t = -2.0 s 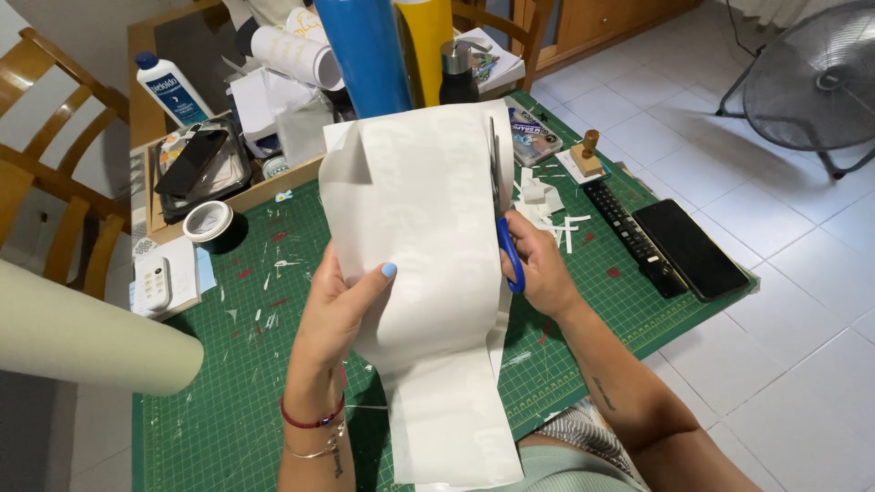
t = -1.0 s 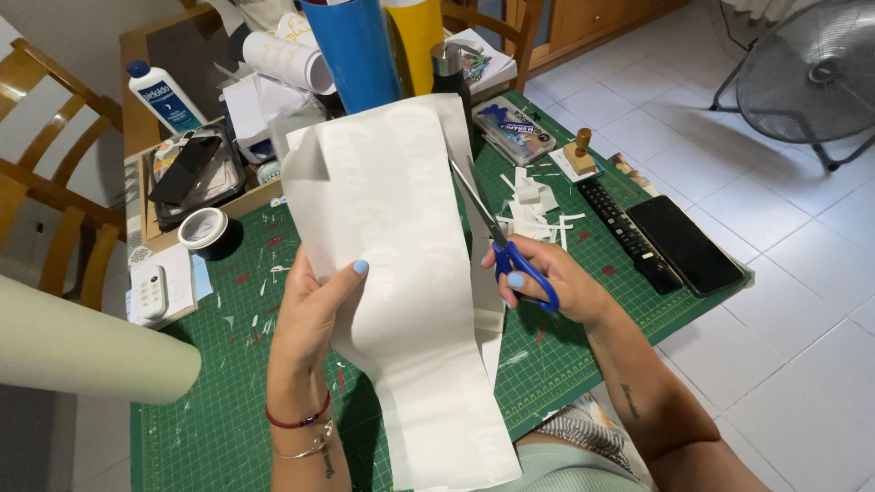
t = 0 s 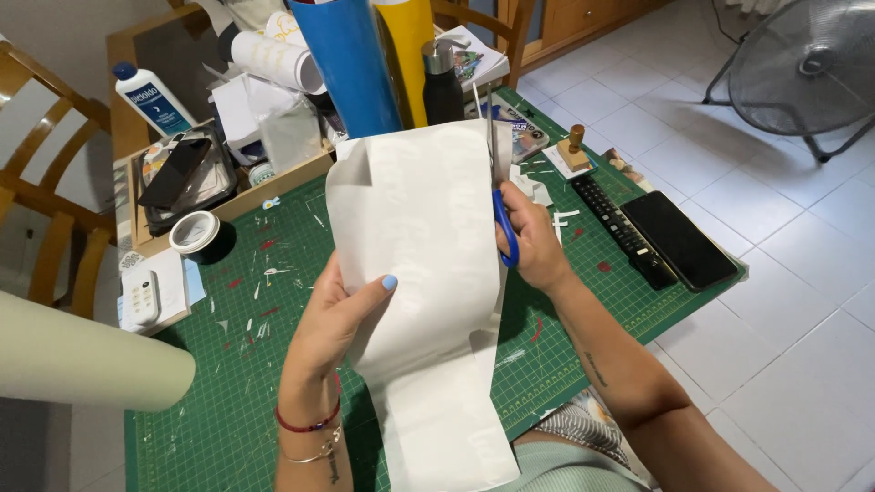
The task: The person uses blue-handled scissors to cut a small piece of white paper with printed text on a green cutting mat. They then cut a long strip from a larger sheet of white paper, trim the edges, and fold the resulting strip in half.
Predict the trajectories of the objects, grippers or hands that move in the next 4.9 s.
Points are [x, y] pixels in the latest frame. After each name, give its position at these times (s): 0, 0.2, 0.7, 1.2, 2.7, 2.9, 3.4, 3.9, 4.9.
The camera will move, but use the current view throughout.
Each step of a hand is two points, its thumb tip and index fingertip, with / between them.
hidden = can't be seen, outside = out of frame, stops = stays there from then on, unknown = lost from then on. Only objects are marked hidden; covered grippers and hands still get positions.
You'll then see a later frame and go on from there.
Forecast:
blue-handled scissors: [496, 189] [496, 186] [525, 158] hidden [568, 283] [561, 278] [570, 251] [575, 243] [532, 315]
large white sheet with faint lettering: [424, 294] [425, 295] [356, 289] [282, 287] [425, 402] stops
long white paper strip: hidden hidden [505, 259] [472, 221] [446, 231] [447, 230] [461, 204] [516, 203] [521, 197]
left hand: [398, 279]/[384, 230] [396, 278]/[382, 230] [309, 287]/[282, 247] [238, 282]/[184, 240] outside [352, 426]/[358, 412] [417, 235]/[421, 218] [519, 231]/[510, 210] [497, 217]/[508, 193]
right hand: [484, 221]/[486, 215] [472, 222]/[475, 212] [511, 187]/[513, 178] [550, 135]/[560, 147] [585, 305]/[572, 263] [576, 299]/[566, 256] [579, 280]/[576, 238] [573, 270]/[576, 239] [541, 191]/[540, 188]

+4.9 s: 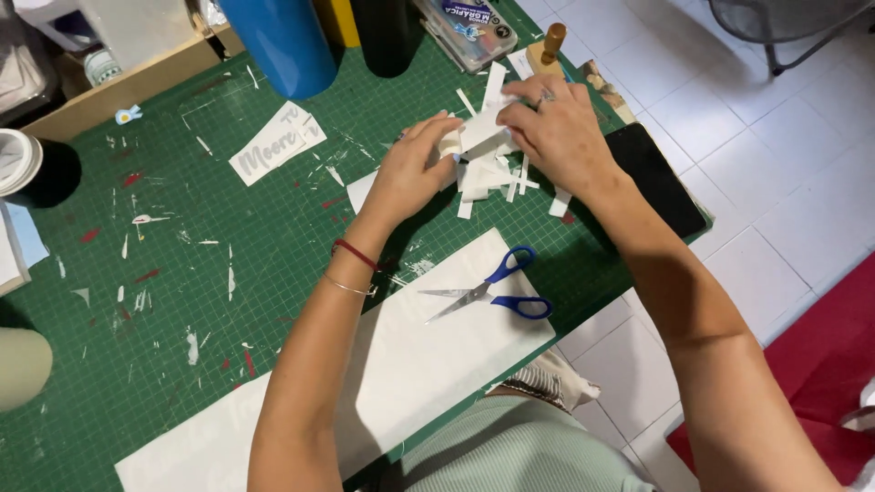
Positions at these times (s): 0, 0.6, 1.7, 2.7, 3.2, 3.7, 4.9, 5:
blue-handled scissors: [483, 291] [483, 291] [483, 291] [483, 291] [483, 291] [483, 291] [476, 291] [457, 299]
long white paper strip: [479, 133] [474, 134] [458, 125] [479, 133] [481, 129] [498, 137] [441, 166] [441, 166]
pile of white paper scraps: [489, 167] [489, 167] [479, 149] [460, 133] [445, 147] stops
left hand: [447, 160]/[462, 125] [434, 112]/[440, 85] [429, 116]/[430, 112] [459, 139]/[454, 127] [438, 198]/[452, 176] outside outside outside
right hand: [506, 128]/[504, 122] [526, 93]/[519, 93] [475, 173]/[484, 134] [514, 135]/[499, 98] [485, 151]/[479, 141] [534, 143]/[532, 134] [486, 303]/[476, 280] [465, 309]/[455, 286]

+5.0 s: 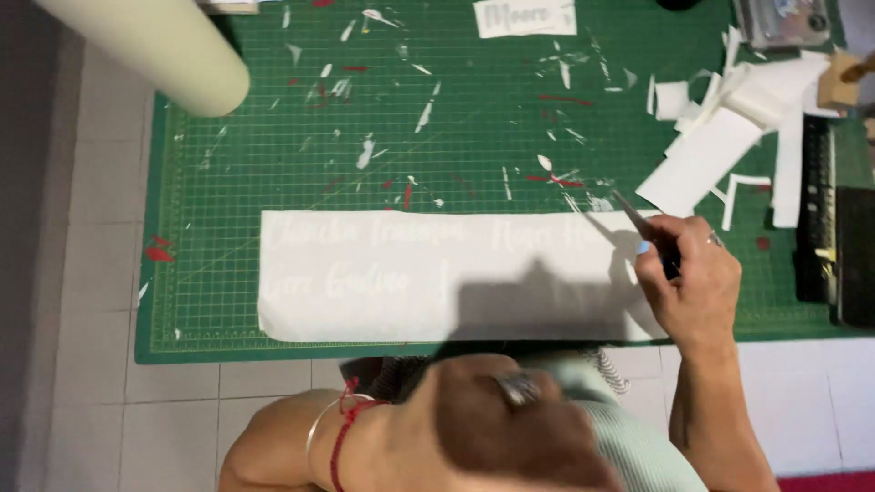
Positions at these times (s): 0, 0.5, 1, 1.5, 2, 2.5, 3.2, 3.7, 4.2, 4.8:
blue-handled scissors: [654, 238] [634, 248] [708, 265] [735, 278] [774, 289] [751, 132] [711, 134] [754, 119] [799, 126] [715, 123]
large white sheet with faint lettering: [465, 276] [465, 276] [465, 273] [460, 270] [474, 276] [396, 203] [384, 187] [422, 134] [433, 150] [421, 171]
long white paper strip: [749, 98] [749, 98] [749, 98] [749, 98] [749, 98] [751, 70] [722, 99] [731, 94] [740, 60] [740, 60]
left hand: [596, 481]/[573, 465] [548, 467]/[572, 452] [437, 314]/[439, 264] [412, 275]/[403, 201] [508, 250]/[520, 201] [413, 165]/[419, 150] [414, 142]/[419, 123] [420, 95]/[431, 78] [431, 118]/[445, 105] [436, 139]/[448, 123]
right hand: [649, 253]/[649, 227] [624, 255]/[637, 236] [687, 267]/[713, 279] [700, 279]/[726, 297] [729, 284]/[738, 292] [712, 142]/[746, 96] [698, 146]/[698, 130] [728, 124]/[737, 134] [777, 97]/[731, 81] [656, 137]/[664, 116]

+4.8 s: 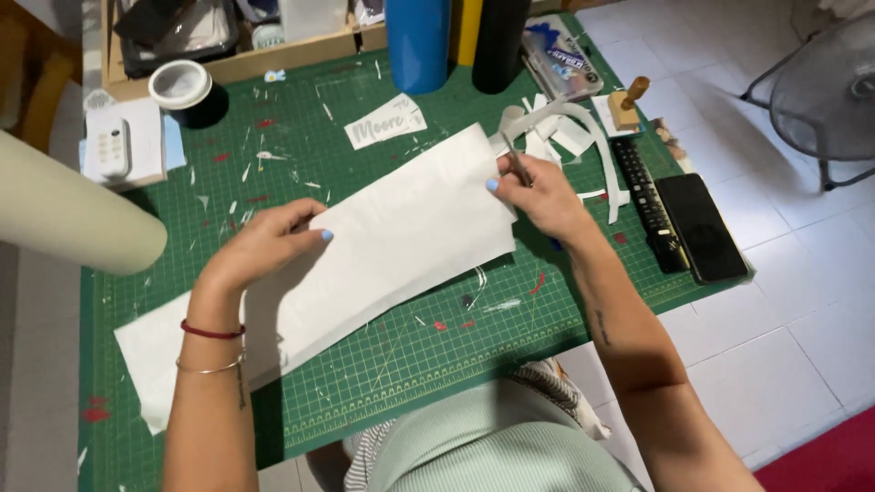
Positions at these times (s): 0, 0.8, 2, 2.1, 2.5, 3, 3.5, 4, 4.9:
blue-handled scissors: [522, 172] [536, 161] [551, 171] [551, 183] [564, 255] [555, 303] [526, 325] [374, 196] [379, 194]
large white sheet with faint lettering: [335, 267] [357, 258] [405, 222] [400, 236] [367, 250] [347, 265] [350, 267] [344, 273] [355, 267]
left hand: [326, 240]/[334, 225] [407, 117]/[401, 133] [336, 257]/[348, 247] [323, 270]/[336, 253] [288, 277]/[294, 277] [285, 274]/[291, 277] [269, 270]/[276, 251] [377, 295]/[347, 262] [254, 412]/[222, 385]
right hand: [492, 192]/[492, 176] [498, 173]/[504, 178] [520, 141]/[531, 147] [523, 154]/[534, 162] [533, 226]/[523, 229] [521, 297]/[518, 293] [509, 331]/[514, 327] [351, 199]/[354, 216] [361, 191]/[358, 211]

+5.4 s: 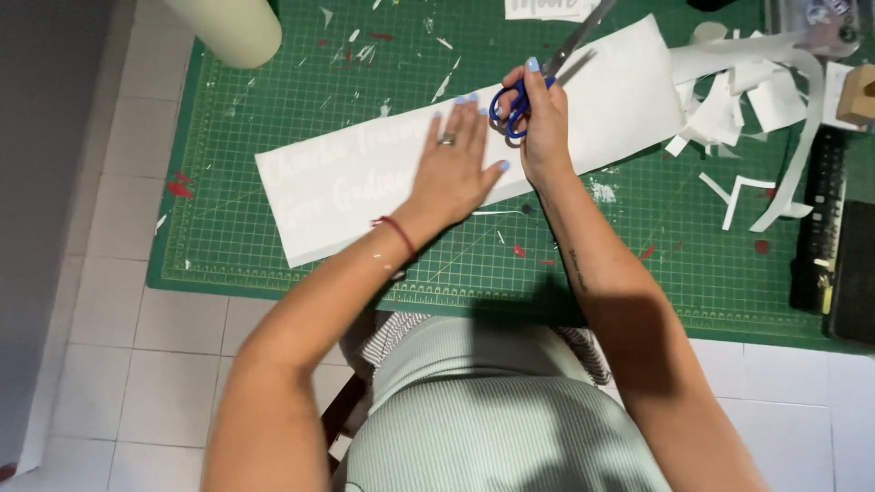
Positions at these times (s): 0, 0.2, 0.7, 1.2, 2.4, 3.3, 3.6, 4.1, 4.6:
blue-handled scissors: [544, 77] [569, 72] [567, 73] [578, 67] [673, 71] [703, 77] [712, 71] [708, 70] [698, 71]
left hand: [507, 162]/[485, 112] [524, 161]/[506, 108] [418, 173]/[398, 128] [534, 160]/[522, 110] [480, 162]/[463, 116] [497, 145]/[466, 98] [613, 127]/[595, 78] [567, 144]/[560, 98] [339, 206]/[322, 161]
right hand: [531, 60]/[508, 82] [552, 56]/[530, 78] [553, 55]/[529, 77] [564, 53]/[538, 77] [677, 55]/[634, 72] [711, 61]/[659, 77] [724, 57]/[665, 73] [717, 59]/[661, 74] [712, 58]/[656, 73]

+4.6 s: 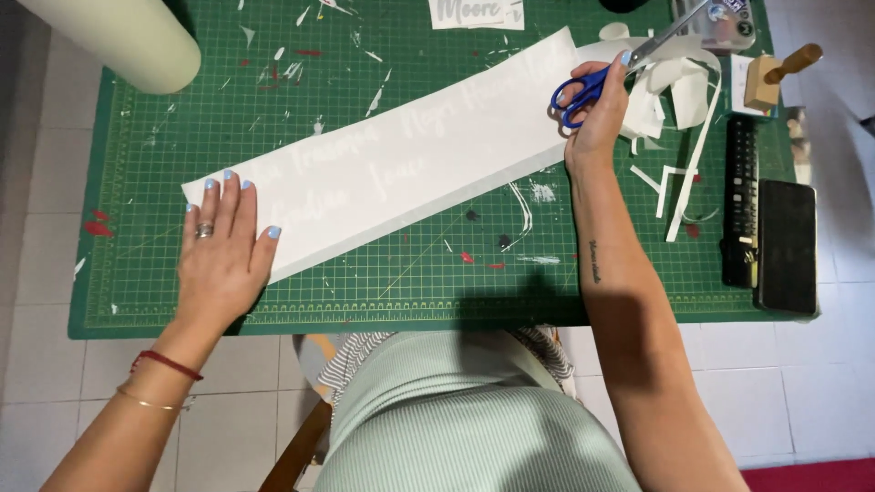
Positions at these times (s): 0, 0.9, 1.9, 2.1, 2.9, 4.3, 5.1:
blue-handled scissors: [612, 70] [601, 67] [575, 151] [591, 211] [592, 80] [587, 243] [615, 246]
left hand: [275, 230]/[252, 184] [513, 141]/[500, 95] [360, 150]/[348, 114] [385, 133]/[376, 109] [398, 94]/[407, 79] [503, 73]/[507, 65] [521, 55]/[528, 48]
right hand: [622, 56]/[575, 74] [613, 57]/[566, 78] [555, 172]/[548, 158] [586, 229]/[571, 218] [579, 77]/[589, 92] [619, 270]/[601, 235] [610, 279]/[604, 252]

